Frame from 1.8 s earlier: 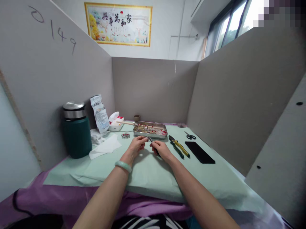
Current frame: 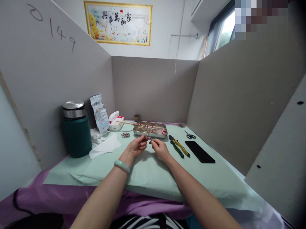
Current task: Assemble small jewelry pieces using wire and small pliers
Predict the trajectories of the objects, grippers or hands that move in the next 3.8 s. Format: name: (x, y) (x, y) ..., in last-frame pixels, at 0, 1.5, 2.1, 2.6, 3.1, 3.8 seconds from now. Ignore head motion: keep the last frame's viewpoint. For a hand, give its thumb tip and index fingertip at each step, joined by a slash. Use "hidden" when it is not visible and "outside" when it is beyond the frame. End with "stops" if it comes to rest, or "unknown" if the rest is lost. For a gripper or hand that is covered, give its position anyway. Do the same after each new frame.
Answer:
left hand: (145, 134)/(146, 138) (148, 141)/(148, 144) (148, 140)/(149, 142) stops

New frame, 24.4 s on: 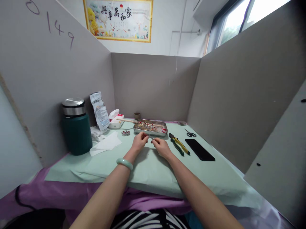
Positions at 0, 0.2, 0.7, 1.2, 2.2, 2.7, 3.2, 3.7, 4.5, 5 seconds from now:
small dark-handled pliers: (153, 139) (153, 139) (153, 139) (153, 140) (155, 137) (153, 135) (155, 131) (153, 135) (152, 140) (150, 142)
small beaded wire jewelry piece: (149, 135) (149, 135) (149, 136) (148, 138) (148, 135) (149, 133) (150, 135) (148, 137) (136, 142) (124, 132)
left hand: (148, 137)/(147, 138) (149, 137)/(148, 138) (149, 136)/(149, 138) (147, 137)/(146, 140) (150, 135)/(147, 137) (151, 133)/(149, 136) (151, 133)/(150, 138) (150, 136)/(150, 137) (140, 143)/(138, 143) (123, 135)/(123, 134)
right hand: (153, 141)/(151, 144) (154, 140)/(151, 144) (153, 141)/(151, 145) (152, 141)/(150, 145) (154, 138)/(153, 143) (153, 137)/(151, 140) (154, 133)/(152, 135) (152, 138)/(150, 138) (152, 143)/(150, 143) (151, 144)/(149, 145)

